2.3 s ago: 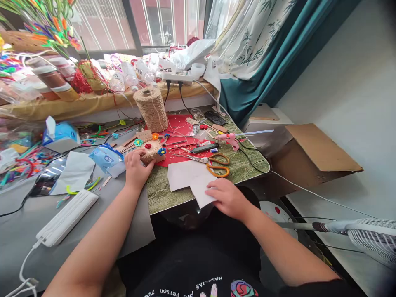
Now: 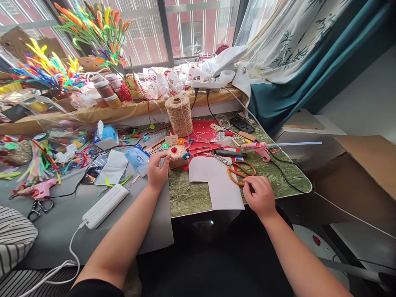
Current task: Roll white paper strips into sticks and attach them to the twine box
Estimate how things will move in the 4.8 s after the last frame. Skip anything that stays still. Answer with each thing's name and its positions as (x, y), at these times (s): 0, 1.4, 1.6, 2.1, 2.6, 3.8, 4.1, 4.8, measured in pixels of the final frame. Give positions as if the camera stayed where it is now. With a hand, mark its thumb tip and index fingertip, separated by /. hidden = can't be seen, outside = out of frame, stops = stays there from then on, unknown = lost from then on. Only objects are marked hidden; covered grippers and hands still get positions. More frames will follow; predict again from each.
left hand: (169, 157)/(170, 156) (174, 155)/(175, 153) (175, 157)/(177, 154) (174, 163)/(178, 161) (174, 156)/(175, 154) (176, 162)/(178, 157) (176, 161)/(178, 158) (178, 164)/(177, 158)

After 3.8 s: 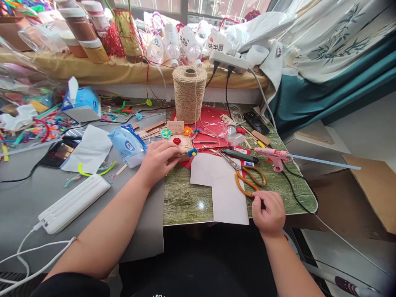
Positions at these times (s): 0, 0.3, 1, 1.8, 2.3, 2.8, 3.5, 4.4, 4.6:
left hand: (179, 159)/(182, 154) (179, 158)/(182, 154) (181, 162)/(180, 154) (161, 192)/(151, 201) (161, 190)/(152, 199) (159, 188)/(159, 186) (163, 176)/(161, 179) (176, 159)/(180, 151) (178, 160)/(181, 152)
right hand: (257, 199)/(253, 197) (257, 199)/(254, 197) (260, 203)/(256, 204) (262, 206)/(259, 210) (262, 206)/(259, 209) (263, 207)/(259, 211) (258, 202)/(256, 202) (251, 183)/(250, 179) (252, 184)/(250, 180)

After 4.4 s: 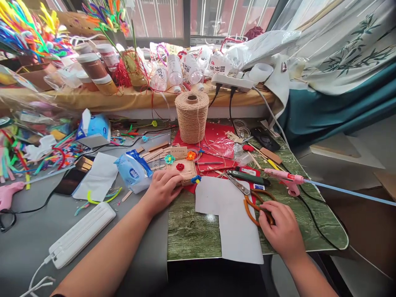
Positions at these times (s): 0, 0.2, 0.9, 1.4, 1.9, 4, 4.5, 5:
twine box with colorful flowers: (183, 172) (183, 172) (183, 172) (183, 172) (183, 172) (179, 173) (178, 167) (177, 162)
left hand: (180, 186)/(184, 179) (182, 187)/(184, 180) (182, 189)/(185, 184) (182, 188)/(183, 183) (181, 187)/(184, 180) (167, 179)/(164, 170) unknown
right hand: (262, 213)/(261, 208) (263, 214)/(261, 209) (264, 217)/(262, 212) (265, 216)/(263, 212) (264, 216)/(262, 212) (195, 196)/(196, 182) (181, 187)/(186, 170) (189, 197)/(191, 180)

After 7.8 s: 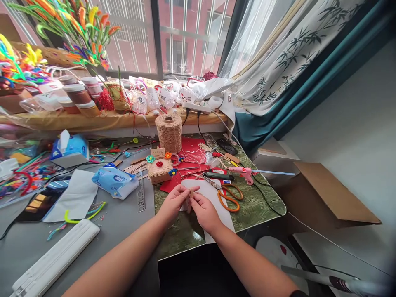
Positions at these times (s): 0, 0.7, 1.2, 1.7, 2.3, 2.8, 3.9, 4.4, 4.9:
left hand: (189, 189)/(187, 194) (189, 191)/(186, 196) (191, 193)/(190, 190) (190, 197)/(188, 192) (190, 196)/(188, 190) (184, 189)/(181, 186) (185, 194)/(182, 190) (188, 195)/(184, 192) (191, 200)/(189, 196)
right hand: (190, 197)/(185, 201) (191, 198)/(187, 207) (191, 197)/(189, 206) (189, 204)/(187, 207) (190, 201)/(184, 197) (192, 201)/(190, 196) (193, 203)/(192, 200) (196, 205)/(196, 206) (194, 204)/(189, 207)

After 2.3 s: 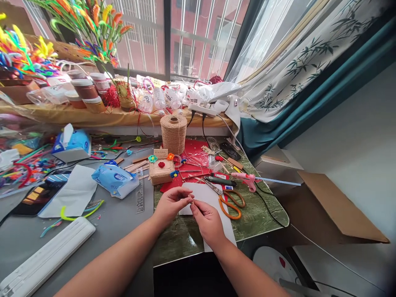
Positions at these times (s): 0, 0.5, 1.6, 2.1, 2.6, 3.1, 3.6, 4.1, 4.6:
left hand: (192, 200)/(190, 194) (186, 192)/(183, 189) (187, 198)/(184, 194) (190, 200)/(186, 196) (193, 205)/(191, 200) (194, 203)/(192, 199) (193, 202)/(193, 199) (194, 205)/(193, 202) (193, 205)/(192, 201)
right hand: (192, 205)/(186, 202) (194, 206)/(192, 200) (195, 208)/(194, 204) (198, 211)/(197, 211) (196, 209)/(190, 212) (196, 210)/(191, 205) (195, 209)/(191, 214) stops

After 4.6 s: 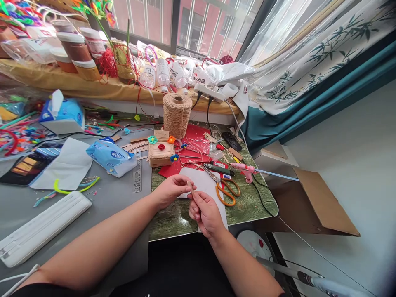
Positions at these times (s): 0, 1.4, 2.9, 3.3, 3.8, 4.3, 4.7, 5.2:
right hand: (195, 193)/(190, 197) (200, 194)/(198, 194) (196, 186)/(195, 183) (194, 188)/(195, 182) (195, 186)/(197, 186) (197, 186)/(199, 192) stops

